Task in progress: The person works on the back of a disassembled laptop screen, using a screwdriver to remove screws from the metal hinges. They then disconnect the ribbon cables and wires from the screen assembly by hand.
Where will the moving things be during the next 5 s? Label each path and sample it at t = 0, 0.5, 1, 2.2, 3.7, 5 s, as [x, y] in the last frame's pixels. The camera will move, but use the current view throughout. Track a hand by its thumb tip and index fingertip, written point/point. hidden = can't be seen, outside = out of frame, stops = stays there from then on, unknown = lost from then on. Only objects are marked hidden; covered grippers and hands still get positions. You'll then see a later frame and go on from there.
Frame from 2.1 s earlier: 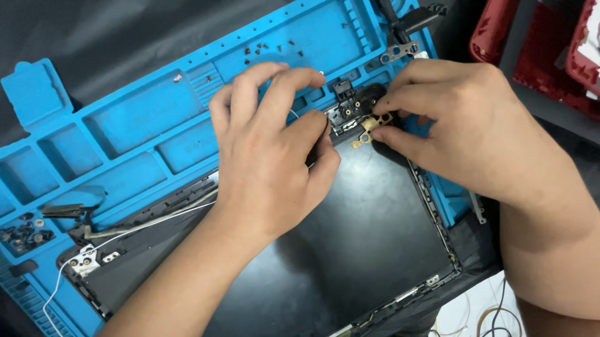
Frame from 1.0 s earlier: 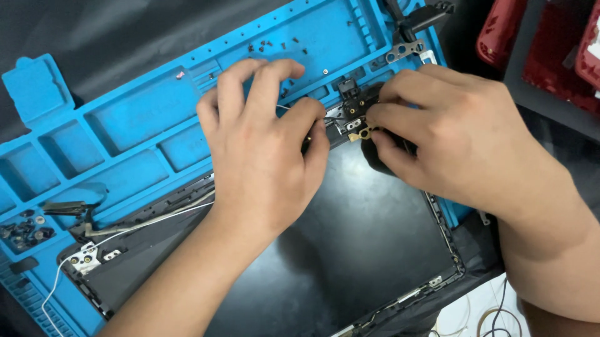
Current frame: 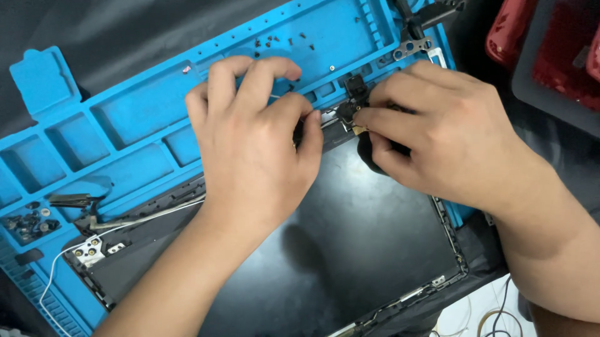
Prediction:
brass-colored metal hinge: [359, 128] hidden hidden [350, 126] [353, 129] [344, 135]
thin black antenna wire: [323, 110] [315, 113] [300, 116] [289, 126] [282, 104] [313, 112]
left hand: [312, 117]/[303, 118] [294, 132]/[293, 130] [266, 128]/[264, 124] [239, 141]/[235, 139] [217, 87]/[220, 76] [209, 87]/[217, 82]
right hand: [378, 135]/[363, 122] [373, 130]/[355, 116] [369, 130]/[351, 115] [361, 137]/[344, 116] [361, 133]/[348, 106] [390, 100]/[372, 97]

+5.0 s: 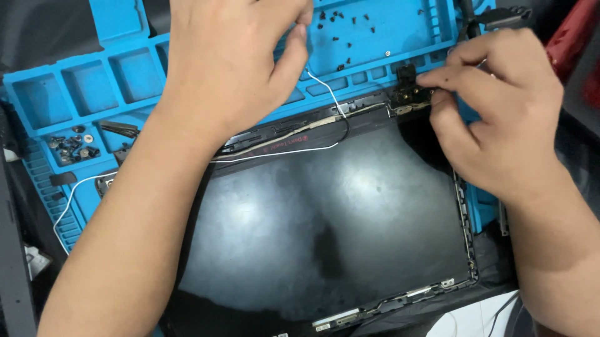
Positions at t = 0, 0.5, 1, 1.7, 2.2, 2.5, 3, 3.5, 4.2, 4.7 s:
brass-colored metal hinge: [412, 108] [412, 108] [412, 108] [412, 108] [412, 108] [412, 108] [405, 112] [402, 118] [391, 117] hidden
left hand: [277, 41]/[287, 36] outside/[239, 11] outside [344, 112]/[340, 103] [356, 106]/[372, 84] [364, 147]/[385, 125] [369, 146]/[386, 103] [367, 150]/[373, 93] [337, 73]/[310, 80] [359, 153]/[329, 129]
right hand: [450, 92]/[432, 84] [403, 128]/[388, 100] [408, 122]/[392, 91] [440, 85]/[421, 78] [402, 91]/[396, 68] [406, 84]/[394, 68] [427, 104]/[412, 99] [425, 119]/[404, 107] [408, 122]/[397, 113] [399, 122]/[385, 113]

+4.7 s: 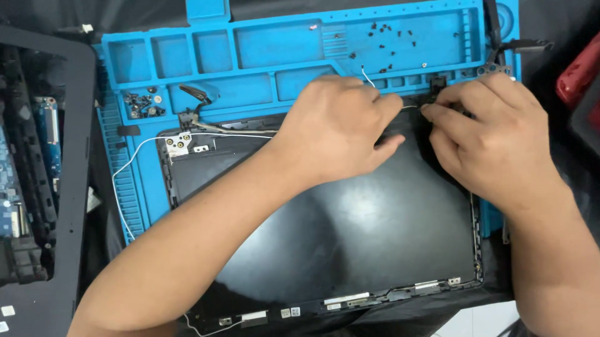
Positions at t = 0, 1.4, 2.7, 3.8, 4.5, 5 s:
brass-colored metal hinge: hidden [426, 112] [437, 113] [452, 114] stops
thin black antenna wire: hidden [404, 85] [402, 83] [424, 90] [465, 71] [479, 74]
left hand: [399, 144]/[375, 118] [391, 63]/[393, 55] [379, 63]/[384, 61] [404, 77]/[411, 79] [427, 137]/[459, 111] [410, 172]/[421, 133]
right hand: [440, 121]/[430, 111] [434, 116]/[429, 106] [462, 116]/[448, 102] [447, 129]/[431, 94] [469, 82]/[468, 74] [470, 85]/[468, 82]

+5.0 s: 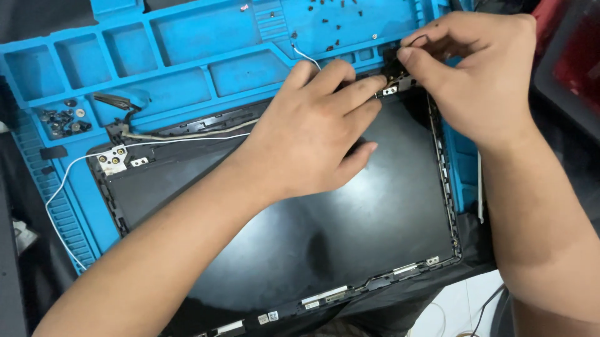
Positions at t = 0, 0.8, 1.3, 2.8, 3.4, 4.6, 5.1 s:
thin black antenna wire: [418, 38] [421, 41] [360, 26] stops
long white antenna wire: [84, 156] [84, 156] [84, 156] [84, 156] [84, 156] [144, 165] [173, 175]
left hand: [367, 152]/[371, 110] [366, 158]/[375, 115] [365, 160]/[374, 118] [366, 157]/[384, 110] [359, 140]/[367, 106] [378, 105]/[419, 76] [117, 304]/[65, 294]
right hand: [415, 52]/[413, 49] [419, 58]/[416, 51] [412, 52]/[409, 29] [456, 56]/[422, 36] [440, 77]/[411, 66] [477, 38]/[458, 46] unknown

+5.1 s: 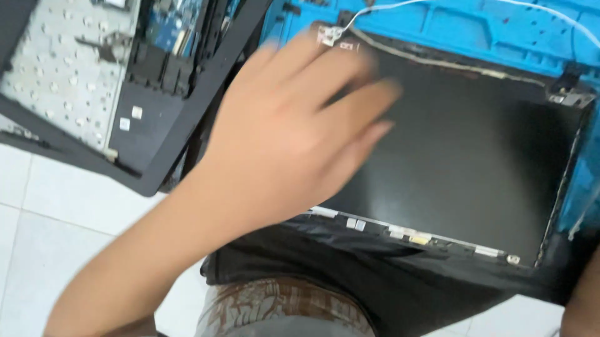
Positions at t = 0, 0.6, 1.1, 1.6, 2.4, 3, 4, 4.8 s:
long white antenna wire: [331, 89] [314, 115] [313, 120] [292, 120] [290, 124] [292, 122] [276, 121] [278, 120]
left hand: [375, 133]/[389, 95] [296, 212]/[298, 204] [295, 210]/[298, 203] [300, 211]/[300, 203] [287, 198]/[290, 192] [285, 196]/[286, 191] [294, 196]/[284, 192] [290, 190]/[290, 186]

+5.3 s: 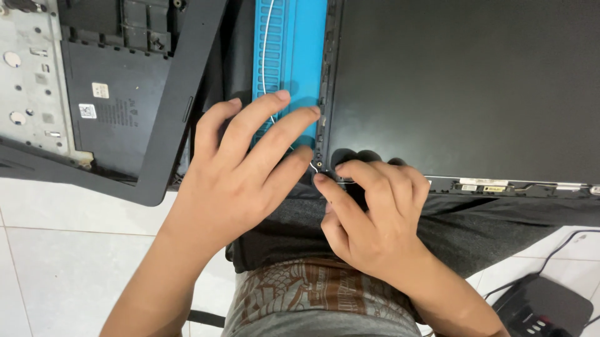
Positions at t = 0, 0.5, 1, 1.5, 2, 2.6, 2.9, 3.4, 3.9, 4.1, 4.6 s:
long white antenna wire: [263, 61] [265, 61] [296, 60] [315, 62] [321, 62] [322, 62] [331, 60] [342, 59] [339, 54] [339, 57] [347, 53]
left hand: [299, 158]/[294, 151] [307, 157]/[299, 149] [310, 157]/[307, 149] [299, 194]/[304, 185] [298, 204]/[313, 184] [299, 213]/[309, 189] [301, 206]/[309, 174] [309, 201]/[308, 163] [308, 202]/[308, 160] [308, 205]/[310, 162] [306, 205]/[312, 166]
right hand: [337, 202]/[322, 176] [337, 202]/[324, 176] [345, 206]/[328, 180] [343, 161]/[313, 138] [332, 151]/[318, 138] [326, 156]/[324, 143] [328, 156]/[326, 143] [327, 147]/[329, 143] [338, 146]/[325, 136] [337, 139]/[332, 135] [349, 135]/[336, 122]

